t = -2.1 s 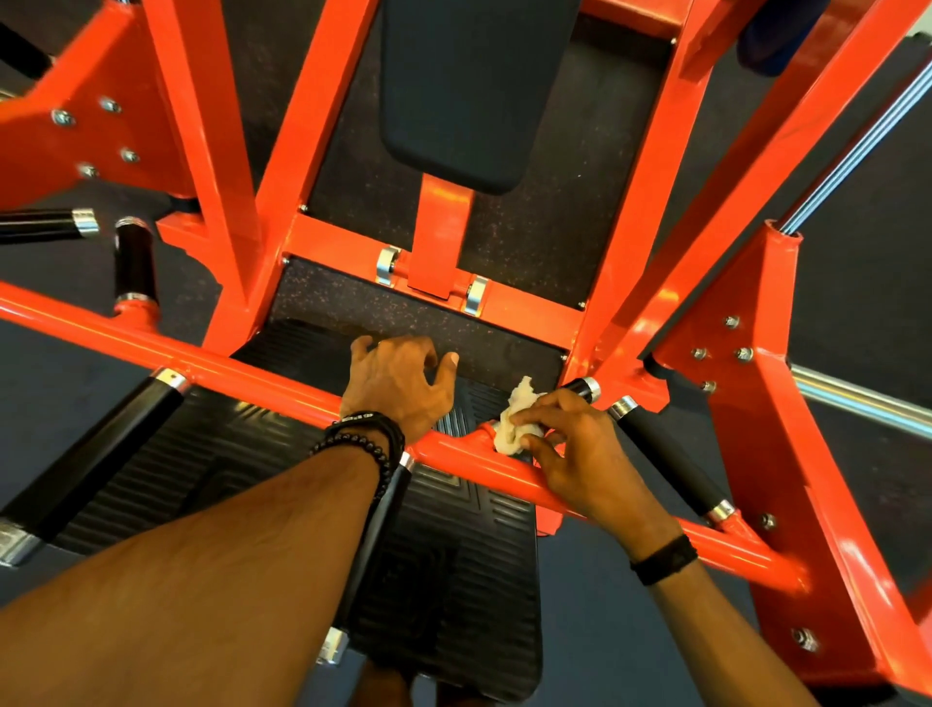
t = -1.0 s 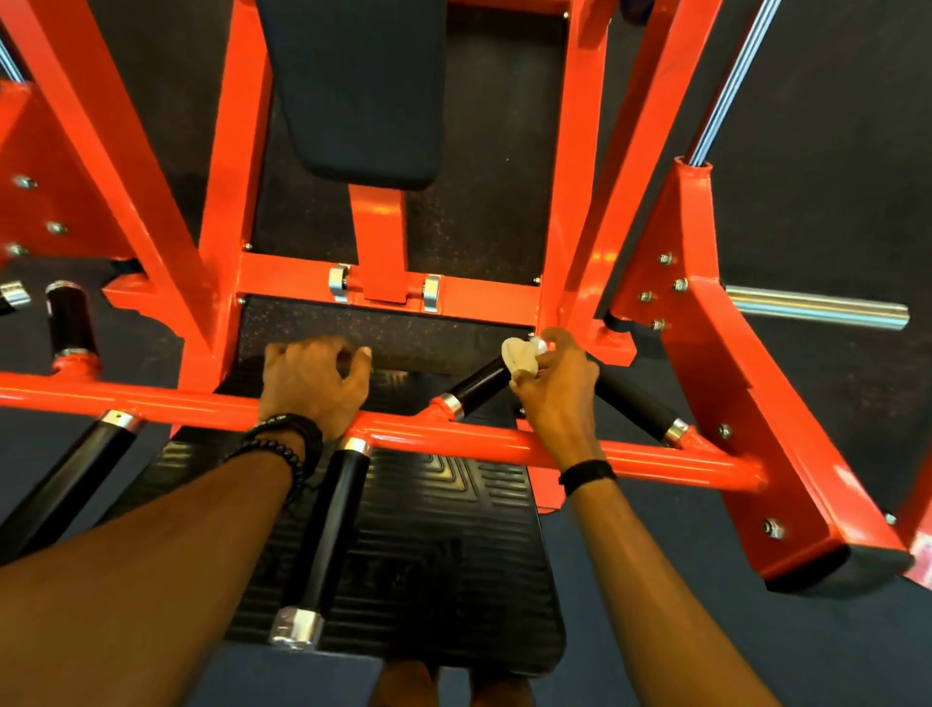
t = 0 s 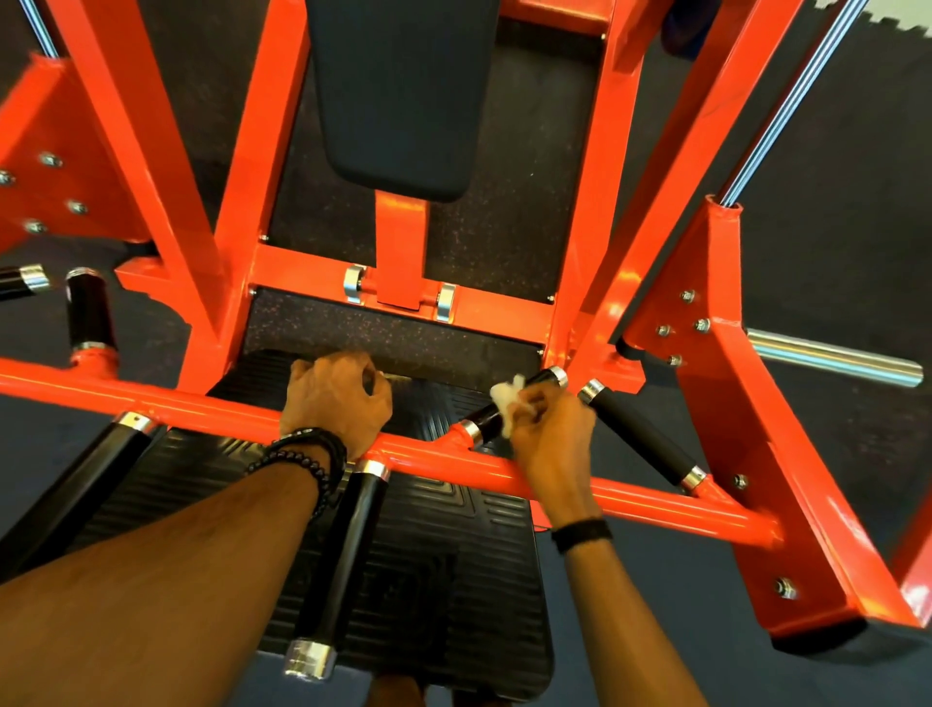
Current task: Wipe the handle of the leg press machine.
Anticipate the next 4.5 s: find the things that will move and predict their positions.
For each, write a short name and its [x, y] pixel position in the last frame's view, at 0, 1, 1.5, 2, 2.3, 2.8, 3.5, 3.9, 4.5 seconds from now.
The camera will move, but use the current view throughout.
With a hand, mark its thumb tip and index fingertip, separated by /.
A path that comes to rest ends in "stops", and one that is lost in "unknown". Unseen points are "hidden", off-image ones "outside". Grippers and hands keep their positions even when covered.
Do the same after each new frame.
crumpled white wipe: [508, 401] hidden hidden [531, 387] [539, 410] [541, 407] [549, 409] [554, 409] [559, 368]
right hand: [519, 403]/[513, 406] [488, 388]/[498, 375] [492, 387]/[494, 387] [539, 405]/[530, 407] [539, 408]/[545, 405] [531, 424]/[536, 398] [499, 452]/[488, 445] [570, 410]/[545, 413] [542, 366]/[553, 389]

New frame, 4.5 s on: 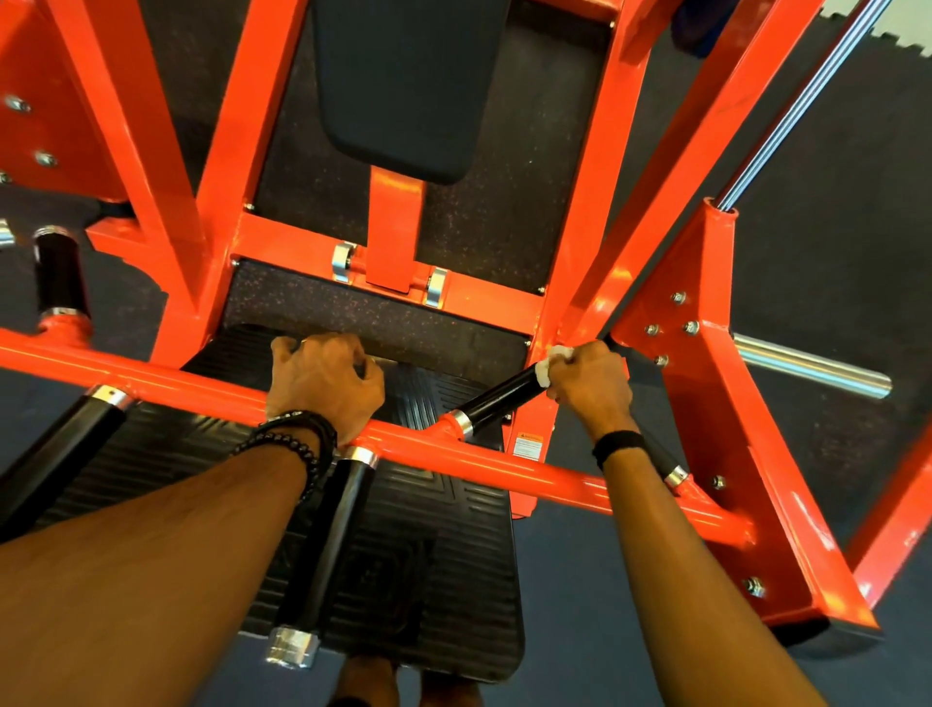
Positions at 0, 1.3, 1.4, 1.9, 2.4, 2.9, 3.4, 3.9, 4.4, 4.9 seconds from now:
crumpled white wipe: [552, 363] [627, 445] [652, 466] [664, 453] [576, 385] [605, 386] [603, 389] [600, 391] [592, 394] [584, 398]
left hand: [370, 360]/[362, 372] [390, 358]/[366, 362] [395, 359]/[368, 357] [527, 369]/[476, 382] [497, 367]/[476, 386] [499, 366]/[476, 389] [505, 360]/[475, 388] stops
right hand: [535, 360]/[544, 383] [646, 438]/[626, 434] [652, 459]/[647, 456] [672, 453]/[664, 452] [596, 384]/[581, 386] [603, 389]/[600, 390] [615, 406]/[600, 412] [603, 394]/[599, 391] [593, 425]/[598, 428] [592, 414]/[591, 410]

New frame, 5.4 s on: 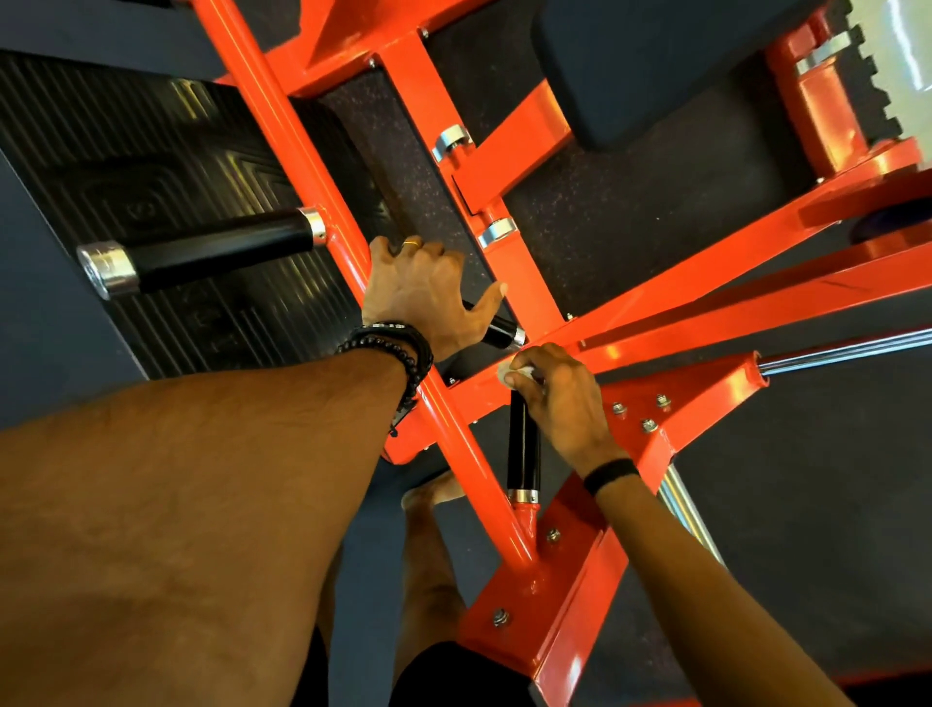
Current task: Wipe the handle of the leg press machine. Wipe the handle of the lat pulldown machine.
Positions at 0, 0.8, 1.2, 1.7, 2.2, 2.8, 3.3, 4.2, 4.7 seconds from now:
crumpled white wipe: [513, 373] [542, 426] [506, 449] [506, 397] [542, 375] [517, 450] [503, 473] outside hidden
left hand: [499, 283]/[448, 284] [500, 287]/[446, 289] [501, 285]/[446, 290] [500, 282]/[445, 287] [501, 282]/[445, 287] [502, 283]/[447, 291] [502, 284]/[448, 289] [609, 551]/[591, 534] unknown
right hand: [509, 386]/[514, 387] [549, 435]/[533, 430] [536, 437]/[505, 431] [567, 347]/[495, 382] [558, 368]/[535, 397] [530, 461]/[523, 460] [510, 479]/[505, 493] outside unknown

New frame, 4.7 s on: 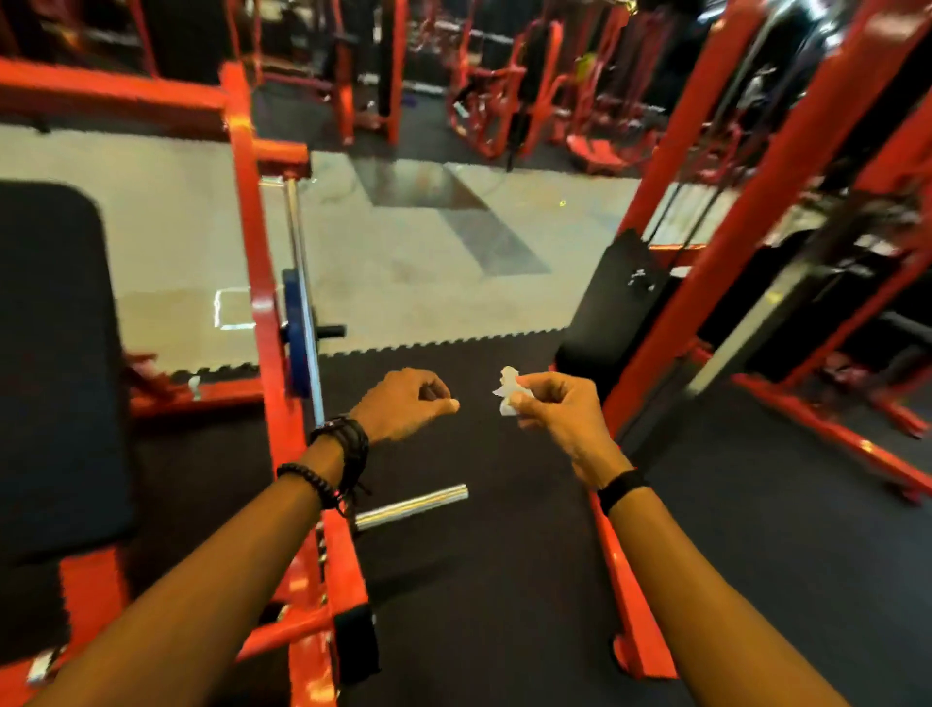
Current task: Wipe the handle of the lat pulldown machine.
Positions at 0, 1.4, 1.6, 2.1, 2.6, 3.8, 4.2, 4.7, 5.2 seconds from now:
crumpled white wipe: [511, 391] outside outside outside outside outside outside outside outside
left hand: [458, 404]/[448, 404] outside outside outside outside outside outside outside outside
right hand: [514, 399]/[514, 387] outside outside outside outside outside outside outside outside

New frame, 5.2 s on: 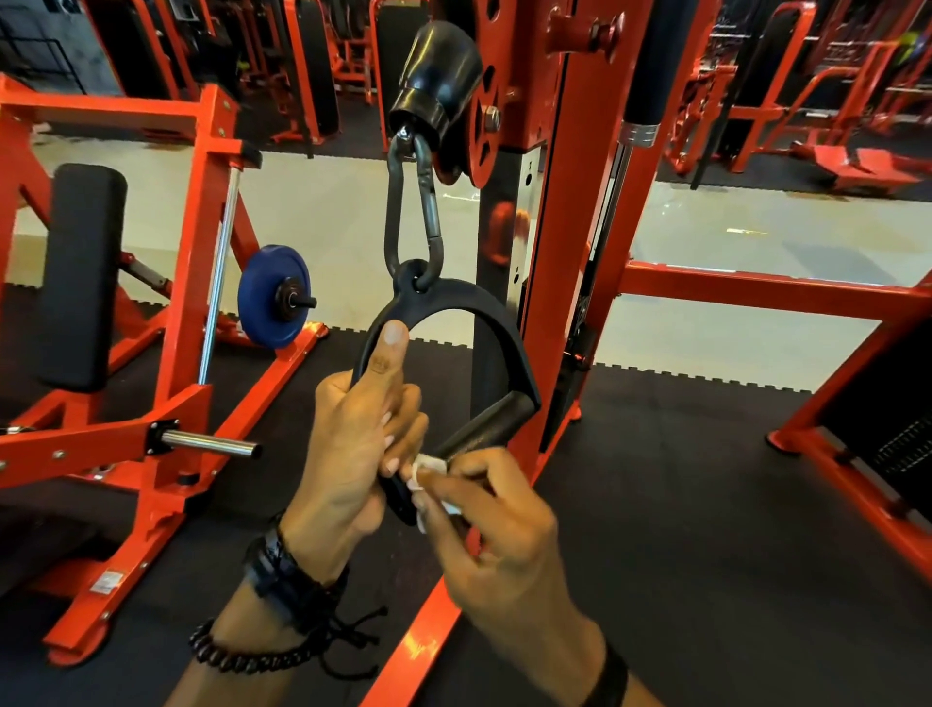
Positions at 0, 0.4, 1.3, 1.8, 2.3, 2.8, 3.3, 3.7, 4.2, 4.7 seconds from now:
crumpled white wipe: [430, 484] [452, 456] [466, 465] [466, 504] [565, 479] [545, 465] [547, 456] [557, 399] [529, 392] [549, 389]
black D-shaped cable handle: [444, 394] [449, 395] [464, 395] [468, 394] [470, 394] [465, 393] [470, 391] [465, 391] [470, 390] [479, 393]
left hand: [401, 328]/[378, 425] [412, 330]/[392, 428] [423, 334]/[404, 434] [420, 331]/[409, 432] [425, 335]/[416, 432] [414, 334]/[405, 433] [426, 336]/[416, 433] [428, 336]/[418, 435] [436, 334]/[423, 434] [439, 339]/[432, 435]
right hand: [425, 488]/[426, 485] [429, 457]/[432, 460] [465, 478]/[464, 468] [463, 510]/[462, 505] [564, 452]/[552, 439] [520, 405]/[513, 436] [525, 396]/[532, 420] [556, 399]/[548, 377] [528, 384]/[524, 370] [545, 392]/[538, 376]

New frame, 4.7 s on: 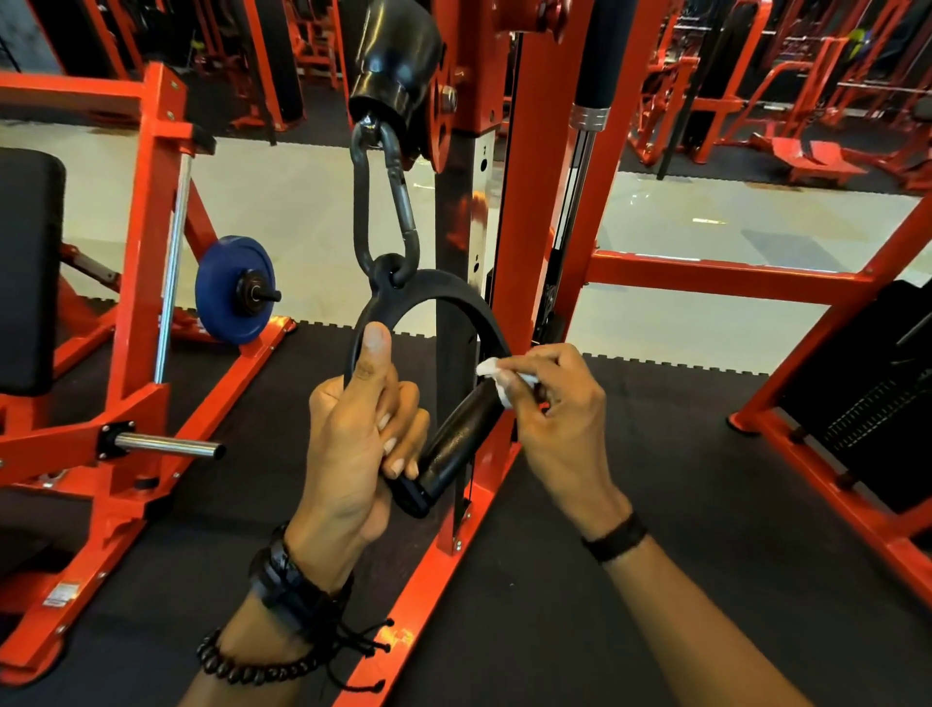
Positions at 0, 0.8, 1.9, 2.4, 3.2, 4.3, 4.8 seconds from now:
crumpled white wipe: [502, 379] [476, 404] [465, 474] [527, 477] [557, 409] [537, 376] [531, 404]
left hand: [378, 330]/[375, 429] [363, 327]/[359, 429] [368, 328]/[370, 429] [353, 327]/[359, 427] [349, 327]/[353, 426] [362, 325]/[375, 425] [350, 322]/[363, 426]
right hand: [499, 382]/[491, 366] [491, 398]/[484, 381] [467, 472]/[465, 470] [484, 430]/[458, 402] [562, 390]/[557, 384] [540, 383]/[542, 371] [507, 432]/[511, 422]

